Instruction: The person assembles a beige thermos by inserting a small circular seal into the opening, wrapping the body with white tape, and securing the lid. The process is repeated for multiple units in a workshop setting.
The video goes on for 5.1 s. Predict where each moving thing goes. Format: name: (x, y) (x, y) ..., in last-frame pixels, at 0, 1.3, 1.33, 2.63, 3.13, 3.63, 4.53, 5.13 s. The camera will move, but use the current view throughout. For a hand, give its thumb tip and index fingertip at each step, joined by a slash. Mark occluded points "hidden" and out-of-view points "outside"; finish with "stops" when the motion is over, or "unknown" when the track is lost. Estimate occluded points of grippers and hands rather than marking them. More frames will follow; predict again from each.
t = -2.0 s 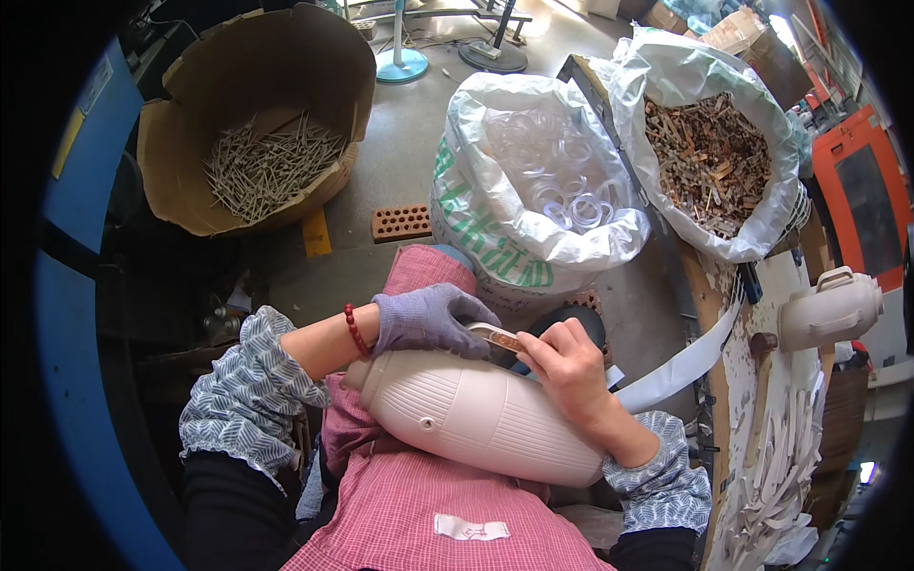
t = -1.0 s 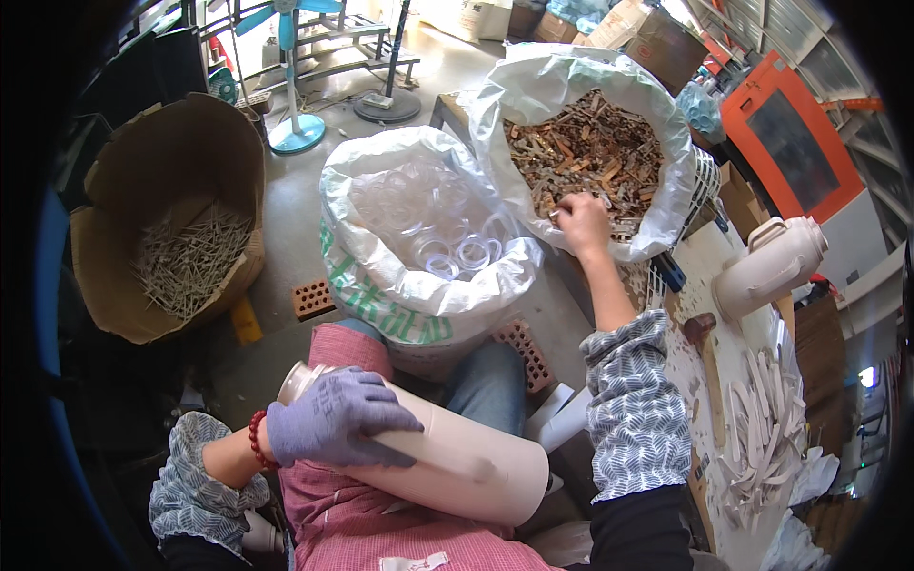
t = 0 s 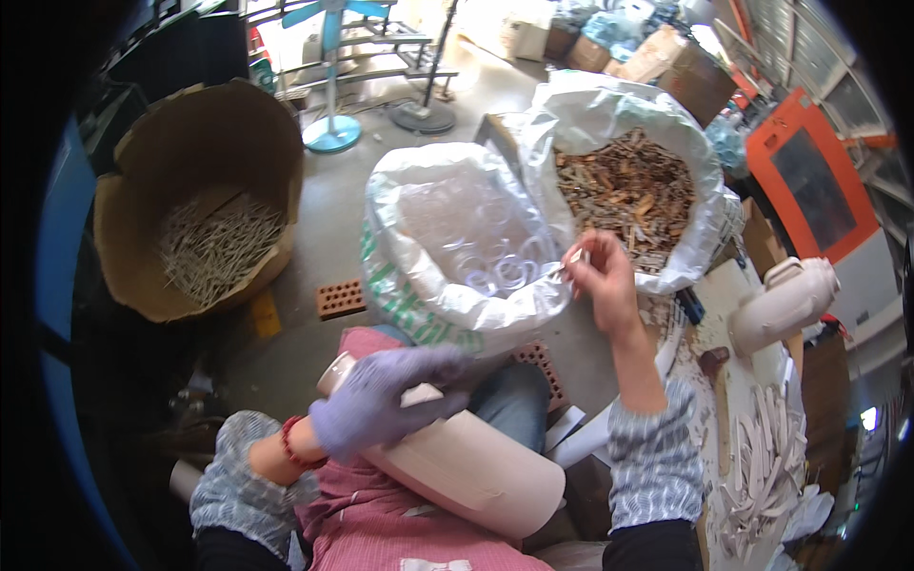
beige thermos shell: (450, 457) (425, 448) (424, 448) (611, 414) (597, 406) (533, 395) (415, 343) (492, 411)
wooden-handled mallet: (720, 400) (720, 400) (720, 400) (724, 357) (728, 425) stops
small copper trim plate: (576, 260) (414, 479) (414, 479) hidden hidden hidden hidden hidden
beige round base cap: hidden hidden hidden hidden hidden hidden (541, 454) (642, 422)
left hand: (466, 412)/(468, 361) (394, 495)/(409, 453) (394, 495)/(409, 454) (587, 298)/(580, 295) (564, 288)/(580, 274) (451, 304)/(474, 275) (256, 305)/(268, 297) (354, 367)/(358, 349)
right hand: (572, 264)/(579, 250) (431, 497)/(427, 481) (430, 499)/(427, 483) (714, 358)/(722, 345) (721, 424)/(727, 421) outside (585, 459)/(564, 427) (603, 483)/(626, 437)

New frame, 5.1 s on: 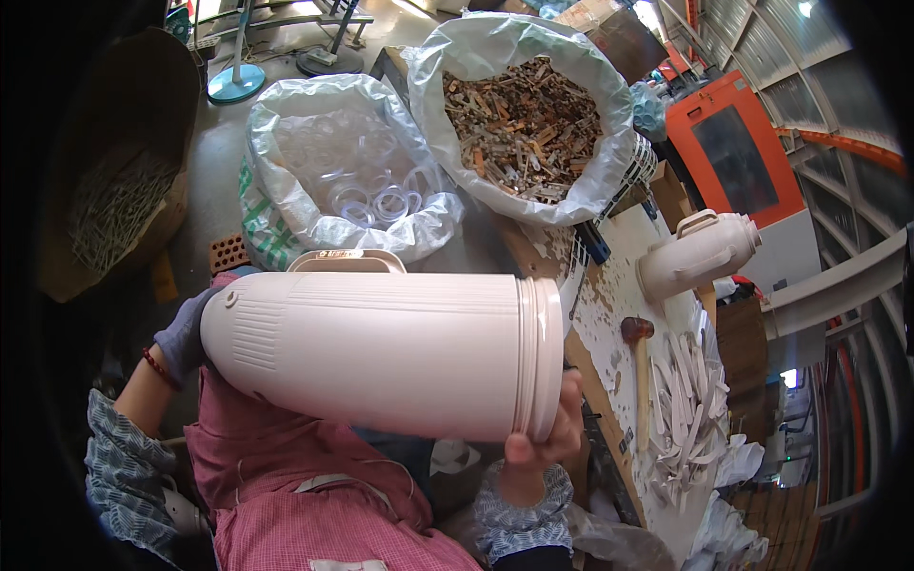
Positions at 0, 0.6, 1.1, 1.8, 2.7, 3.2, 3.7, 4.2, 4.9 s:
beige thermos shell: (371, 354) (363, 330) (336, 390) (395, 476) (329, 462) (315, 459) (680, 258) (700, 275) (702, 282)
beige U-shaped carry handle: hidden hidden hidden (656, 342) (379, 302) (395, 282) (647, 258) hidden hidden
left hand: (234, 319)/(238, 298) (198, 242)/(219, 247) (292, 334)/(321, 273) (478, 398)/(548, 319) (308, 390)/(314, 384) (296, 383)/(306, 379) (250, 308)/(269, 287) (169, 516)/(153, 502) (129, 501)/(119, 501)
right hand: (500, 434)/(522, 377) (499, 423)/(525, 397) (433, 358)/(427, 348) (609, 346)/(611, 337) (411, 410)/(395, 385) (468, 397)/(398, 401) (730, 290)/(719, 276) (695, 271)/(700, 268) (462, 267)/(454, 260)

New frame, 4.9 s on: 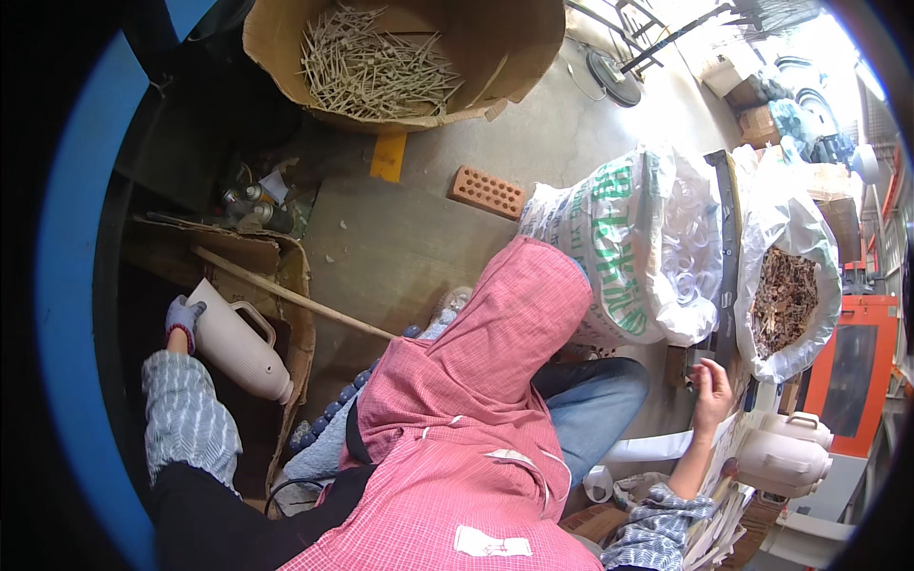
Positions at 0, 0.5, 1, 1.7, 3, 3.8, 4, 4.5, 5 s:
beige thermos shell: (237, 345) (538, 269) (636, 270) (540, 112) (711, 349) (739, 368) (747, 375) (761, 389) (750, 396)
left hand: (202, 304)/(187, 294) (459, 405)/(482, 397) (786, 319)/(794, 229) (777, 79)/(814, 39) (738, 446)/(800, 423) (734, 449)/(791, 427) (727, 449)/(784, 429) (720, 453)/(774, 431) (706, 462)/(766, 462)
right hand: (704, 368)/(701, 359) (666, 298)/(626, 270) (598, 395)/(640, 368) (669, 275)/(676, 262) (742, 438)/(750, 430) (729, 442)/(733, 436) (727, 437)/(729, 427) (719, 443)/(721, 433) (710, 459)/(707, 452)

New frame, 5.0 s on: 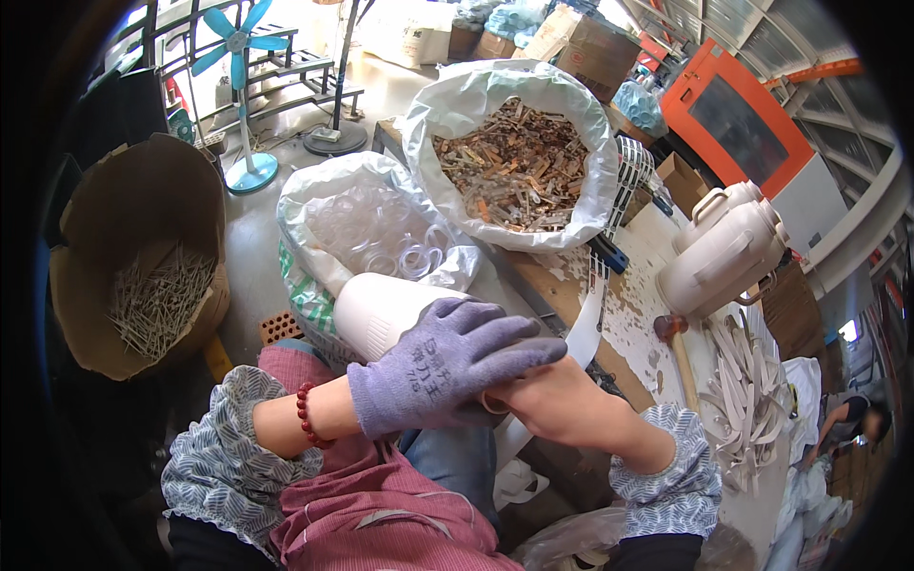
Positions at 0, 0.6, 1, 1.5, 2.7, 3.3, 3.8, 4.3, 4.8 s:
beige thermos shell: (407, 325) (354, 460) (371, 461) (392, 480) (399, 471) (394, 462) (394, 462) (358, 445) (375, 443)
small copper trim plate: hidden hidden (525, 196) (382, 398) (404, 413) stops
small copper trim plate: hidden hidden hidden hidden (520, 201) (512, 212) (450, 323) (372, 470) hidden
left hand: (491, 408)/(559, 344) (227, 413)/(233, 392) (358, 408)/(363, 379) (371, 407)/(374, 392) (383, 414)/(380, 413) (367, 371)/(381, 337) (364, 422)/(369, 407) (344, 508)/(341, 456) (346, 489)/(350, 444)
right hand: (499, 399)/(486, 396) (481, 203)/(486, 193) (525, 186)/(525, 185) (398, 399)/(391, 384) (515, 207)/(516, 204) (495, 222)/(493, 222) (388, 409)/(374, 385) (379, 485)/(376, 471) (377, 490)/(368, 452)

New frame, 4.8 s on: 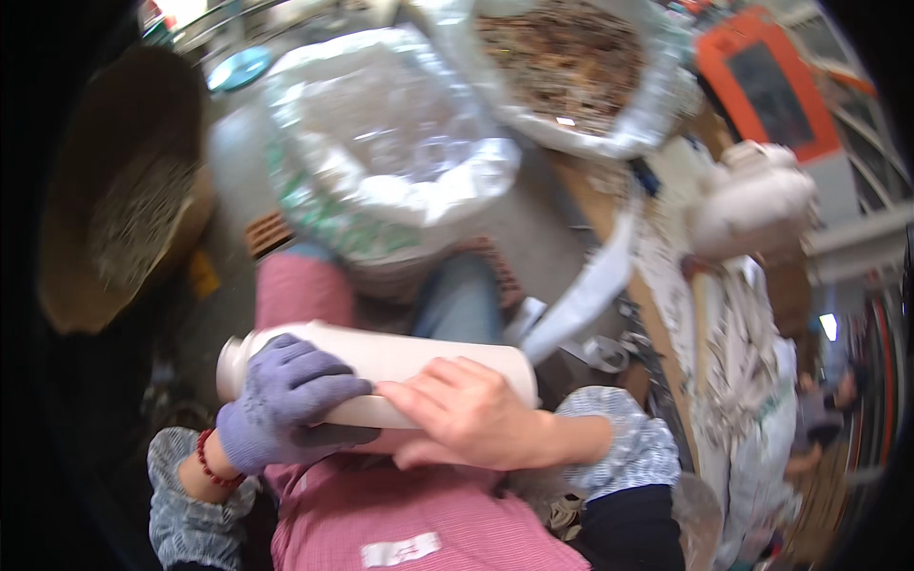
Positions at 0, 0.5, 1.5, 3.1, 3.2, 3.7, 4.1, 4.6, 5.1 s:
beige thermos shell: (386, 371) (506, 431) (440, 271) (310, 307) (359, 287) (392, 268) (353, 287) (347, 295) (403, 309)
beige round base cap: hidden hidden (508, 475) (482, 324) (503, 314) (560, 284) (505, 329) (522, 345) (558, 374)
left hand: (358, 438)/(365, 386) (506, 364)/(514, 341) (288, 207)/(298, 184) unknown
right hand: (395, 438)/(387, 393) (577, 426)/(580, 413) (516, 455)/(507, 430) (495, 283)/(469, 278) (530, 287)/(509, 278) (561, 301)/(551, 280) (523, 298)/(498, 286) (612, 306)/(574, 275) (595, 305)/(580, 259)

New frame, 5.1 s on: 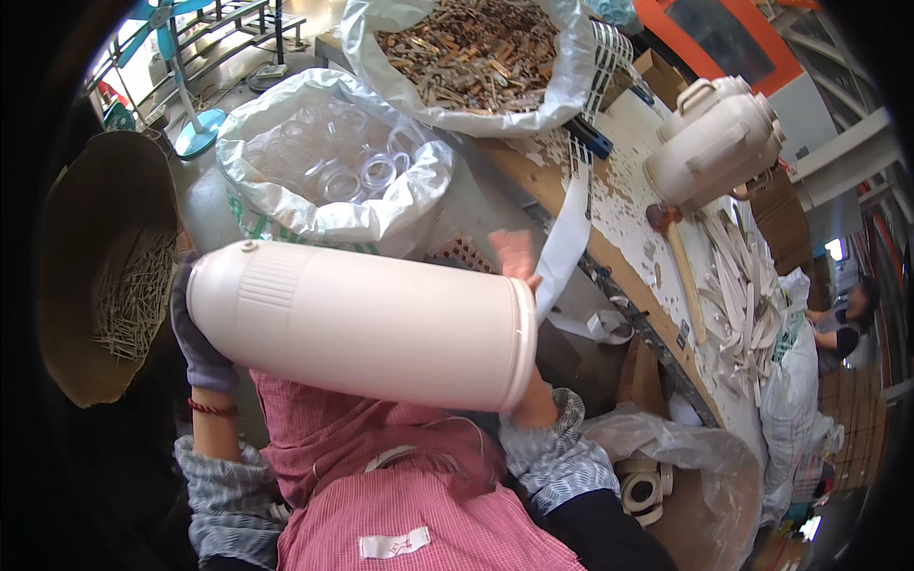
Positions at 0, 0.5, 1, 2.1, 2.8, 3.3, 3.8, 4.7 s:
beige thermos shell: (357, 325) (346, 291) (365, 347) (354, 449) (289, 458) (642, 107) (663, 136) (526, 156)
beige round base cap: (521, 345) (458, 327) hidden hidden hidden hidden hidden hidden
beige U-shaped carry handle: hidden hidden hidden (297, 225) (260, 233) (608, 84) hidden hidden
left hand: (167, 301)/(175, 273) (155, 250)/(161, 216) (388, 375)/(363, 333) (282, 368)/(288, 337) (239, 370)/(256, 360) (231, 358)/(235, 328) (262, 548)/(230, 540) (212, 496)/(200, 488)
right hand: (534, 268)/(512, 228) (581, 286)/(591, 262) (743, 294)/(738, 302) (408, 340)/(390, 317) (386, 325)/(354, 288) (709, 138)/(701, 138) (603, 136)/(608, 131) unknown

